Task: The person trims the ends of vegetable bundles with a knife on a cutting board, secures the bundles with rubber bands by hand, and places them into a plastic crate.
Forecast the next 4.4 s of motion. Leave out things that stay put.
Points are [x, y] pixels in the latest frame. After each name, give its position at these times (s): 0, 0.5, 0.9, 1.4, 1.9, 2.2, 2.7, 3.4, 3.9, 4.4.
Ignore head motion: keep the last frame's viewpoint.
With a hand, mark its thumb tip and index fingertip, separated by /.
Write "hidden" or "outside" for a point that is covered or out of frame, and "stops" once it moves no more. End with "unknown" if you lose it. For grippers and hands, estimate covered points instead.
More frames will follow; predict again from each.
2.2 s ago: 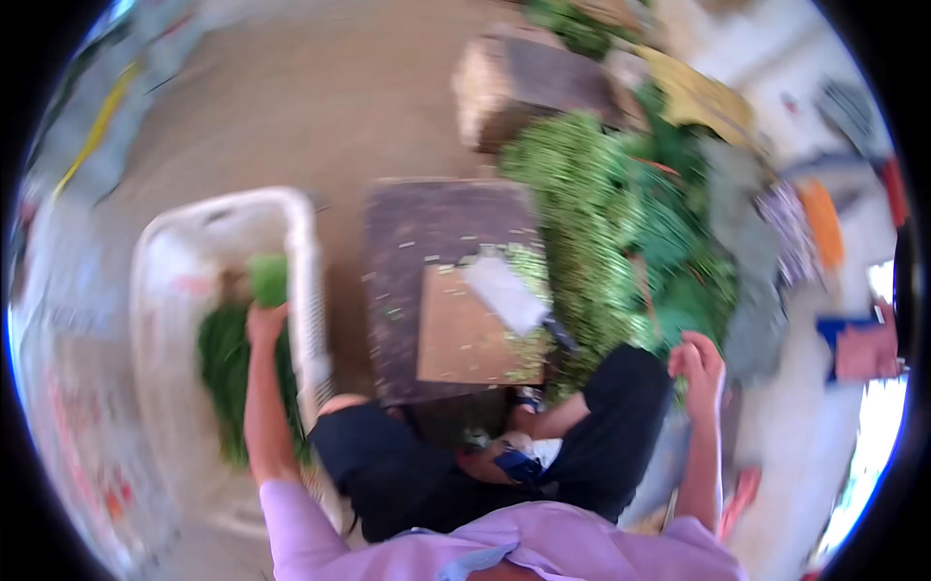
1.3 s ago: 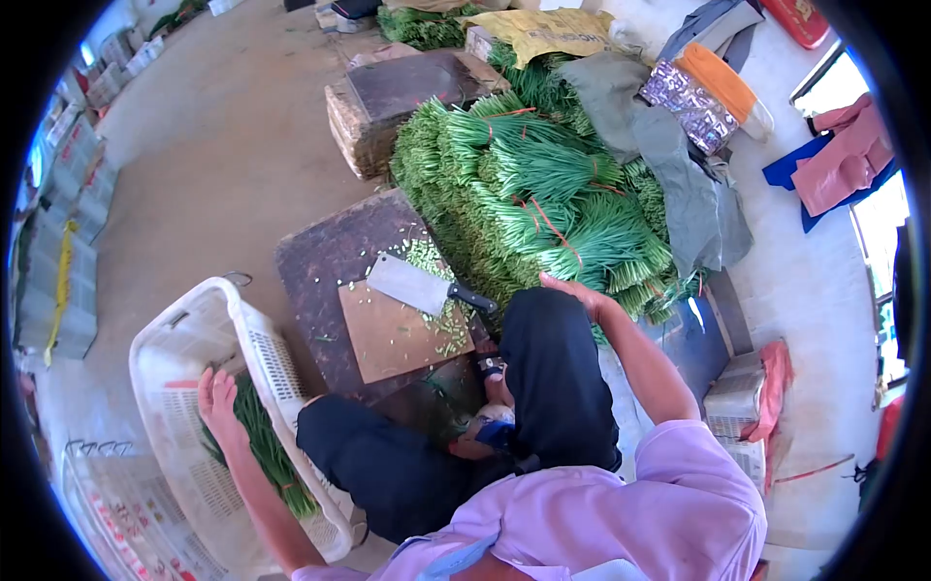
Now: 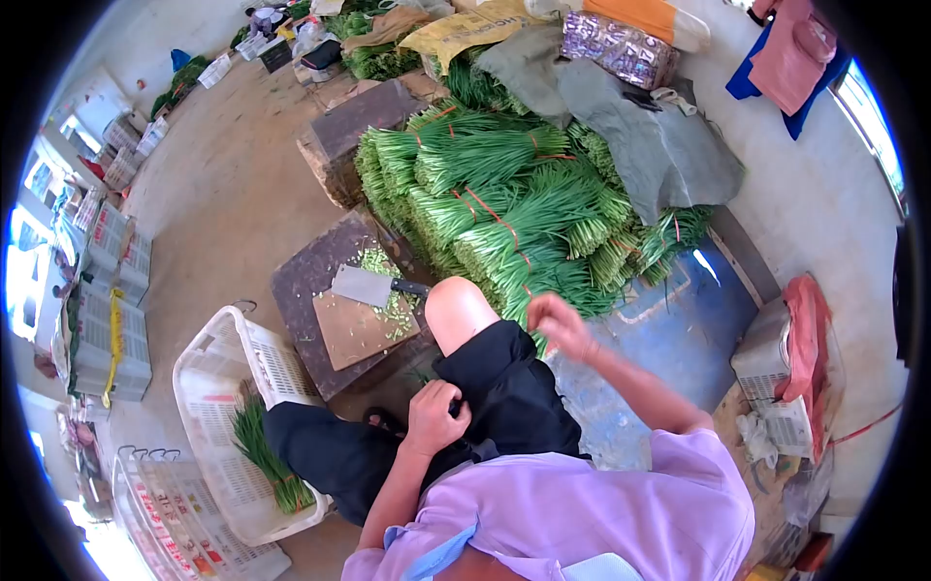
green chive bundle with red tie: [550, 276] [550, 276] [473, 221] [391, 209] [196, 319] [184, 344] [203, 315] [263, 373] [296, 353] [308, 345]
cleaver with black handle: [371, 286] [371, 286] [371, 286] [371, 286] [371, 286] [368, 286] [363, 287] [355, 287] [363, 264] [371, 279]
white plastic crate: [250, 424] [250, 424] [250, 424] [250, 424] [250, 429] [249, 430] [255, 445] stops
left hand: [460, 402]/[456, 398] [414, 376]/[414, 364] [359, 372]/[356, 359] [271, 484]/[265, 484] [321, 486]/[322, 485] [322, 500]/[320, 499] [336, 510]/[310, 506] [263, 363]/[244, 353] [358, 333]/[330, 305] [372, 332]/[332, 299]
right hand: [529, 336]/[528, 313] [527, 248]/[494, 218] [523, 230]/[499, 207] [449, 173]/[443, 129] [325, 241]/[327, 195] [310, 261]/[309, 221] [302, 302]/[294, 248] [360, 317]/[355, 287] [386, 275]/[387, 258] [391, 297]/[395, 286]

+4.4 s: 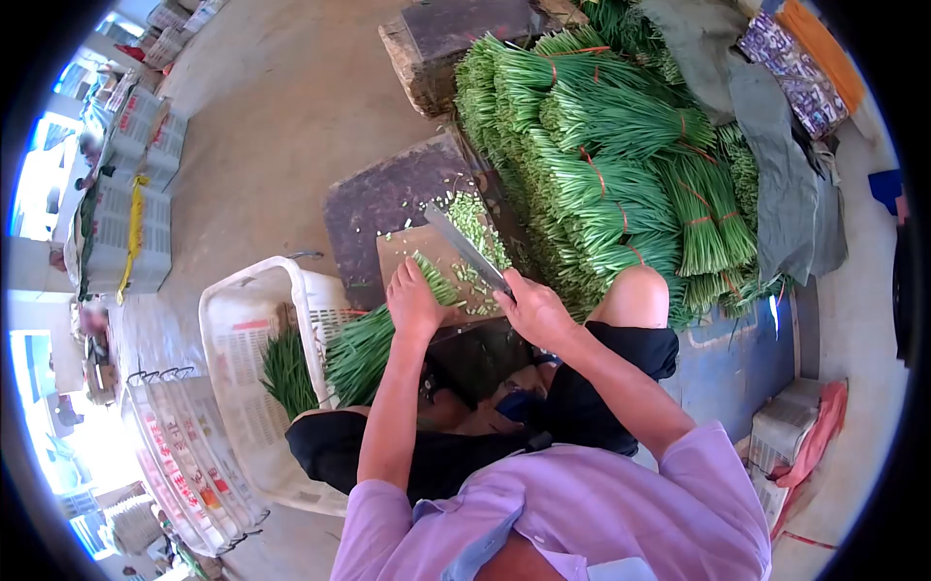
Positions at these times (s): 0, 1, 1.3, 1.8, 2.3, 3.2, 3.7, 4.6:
green chive bundle with red tie: [375, 337] [365, 334] [364, 332] [364, 330] [365, 342] [346, 440] [301, 471] [305, 377]
cleaver with black handle: [468, 250] [432, 269] [435, 270] [433, 264] [422, 263] [431, 292] stops
left hand: [451, 308]/[407, 258] [433, 297]/[410, 274] [432, 293]/[413, 273] [435, 296]/[411, 269] [434, 291]/[411, 273] [303, 431]/[241, 372] [272, 439]/[281, 410] [313, 391]/[336, 352]
right hand: [499, 295]/[507, 283] [467, 304]/[469, 295] [454, 291]/[455, 285] [460, 297]/[458, 287] [443, 279]/[443, 280] [339, 441]/[305, 359] [348, 468]/[294, 482] [350, 413]/[357, 401]

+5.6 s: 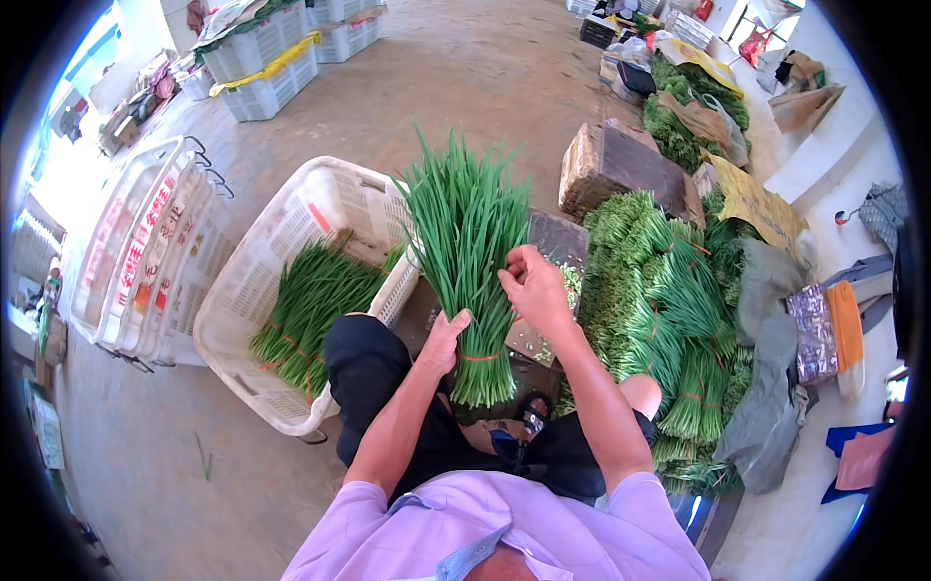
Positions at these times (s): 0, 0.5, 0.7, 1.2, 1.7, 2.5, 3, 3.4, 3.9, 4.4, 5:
green chive bundle with red tie: [470, 269] [470, 267] [474, 268] [476, 271] [474, 273] [426, 276] [447, 283] [438, 284] [471, 280] stops
left hand: [468, 311]/[476, 294] [471, 314]/[476, 295] [476, 316]/[479, 298] [480, 317]/[480, 299] [481, 317]/[477, 300] [444, 305]/[439, 289] [451, 307]/[459, 300] [434, 302]/[447, 293] [465, 314]/[466, 299] [443, 308]/[445, 299] [451, 313]/[450, 304]
right hand: [502, 271]/[507, 262] [501, 273]/[500, 260] [501, 275]/[500, 262] [524, 267]/[527, 266] [516, 256]/[513, 263] [474, 340]/[473, 343] [467, 313]/[471, 316] [493, 350]/[495, 355] [479, 312]/[506, 277] [494, 305]/[506, 281] [491, 276]/[492, 262]

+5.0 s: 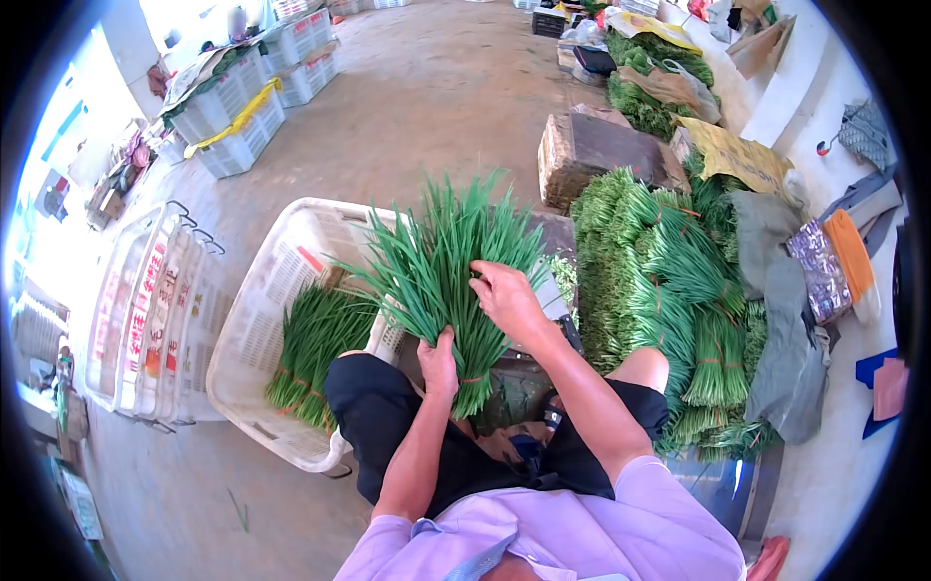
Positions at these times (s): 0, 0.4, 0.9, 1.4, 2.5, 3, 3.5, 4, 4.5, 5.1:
green chive bundle with red tie: [454, 290] [457, 290] [456, 294] [449, 294] [445, 294] [450, 296] [448, 295] [443, 307] [437, 305] [433, 295]
left hand: [446, 327]/[445, 318] [450, 327]/[448, 317] [447, 327]/[447, 320] [440, 325]/[440, 318] [448, 329]/[447, 319] [443, 323]/[443, 314] [442, 330]/[444, 321] [432, 324]/[441, 317] [423, 324]/[431, 315] [432, 324]/[432, 315]
right hand: [475, 282]/[474, 269] [518, 246]/[514, 247] [460, 338]/[469, 336] [464, 344]/[465, 344] [449, 313]/[453, 309] [490, 358]/[492, 357] [448, 339]/[452, 343] [505, 356]/[504, 354] [485, 355]/[483, 353] [464, 346]/[472, 341]

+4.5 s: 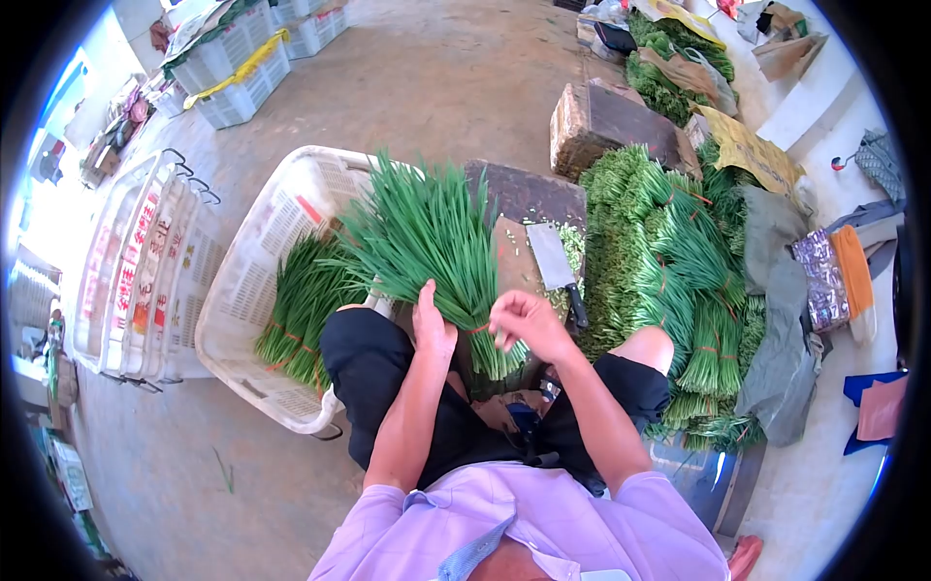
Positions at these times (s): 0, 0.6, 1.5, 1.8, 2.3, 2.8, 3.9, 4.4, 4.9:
green chive bundle with red tie: [444, 261] [441, 250] [432, 261] [427, 260] [467, 264] [475, 260] [467, 261] [446, 274] [446, 271]
single green chive stalk: hidden hidden hidden hidden hidden hidden hidden [551, 280] [532, 269]
left hand: [429, 280]/[436, 271] [438, 280]/[439, 271] [420, 279]/[425, 270] [417, 278]/[423, 268] [452, 277]/[450, 263] [455, 287]/[454, 276] [455, 287]/[452, 276] [432, 287]/[428, 278] [438, 286]/[430, 275]
right hand: [494, 316]/[492, 315] [470, 306]/[479, 302] [479, 388]/[477, 387] [485, 338]/[492, 336] [488, 296]/[501, 271] [491, 280]/[511, 257] [480, 298]/[484, 295] [528, 291]/[530, 294] [524, 270]/[528, 275]

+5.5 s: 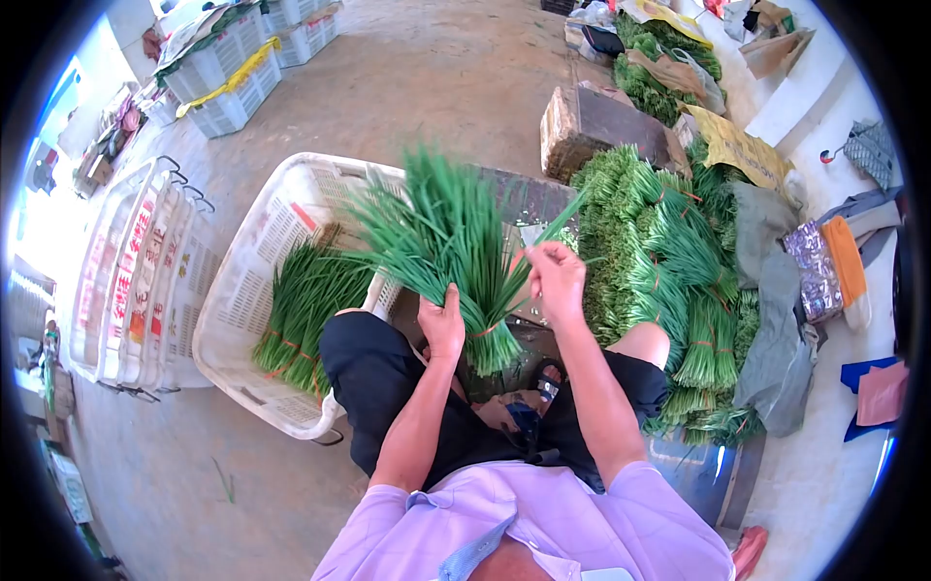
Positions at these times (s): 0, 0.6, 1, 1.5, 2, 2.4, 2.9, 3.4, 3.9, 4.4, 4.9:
green chive bundle with red tie: [454, 264] [439, 269] [463, 275] [471, 276] [478, 265] [470, 263] [474, 262] [485, 267] stops
single green chive stalk: [541, 241] [518, 220] [518, 220] [518, 220] hidden hidden hidden hidden hidden hidden hidden
left hand: [451, 286]/[445, 278] [423, 282]/[417, 273] [435, 279]/[446, 270] [479, 294]/[464, 274] [460, 294]/[455, 281] [462, 294]/[455, 280] [467, 296]/[459, 283] [475, 300]/[470, 287] [482, 305]/[477, 289] [483, 305]/[478, 291] [473, 302]/[470, 289]
right hand: [530, 247]/[532, 251] [569, 330]/[570, 322] [499, 304]/[505, 285] [481, 321]/[498, 294] [492, 304]/[500, 280] [531, 276]/[532, 281] [509, 263]/[505, 278] [514, 200]/[510, 201] [562, 163]/[557, 172] [550, 160]/[546, 166] [574, 140]/[567, 147]

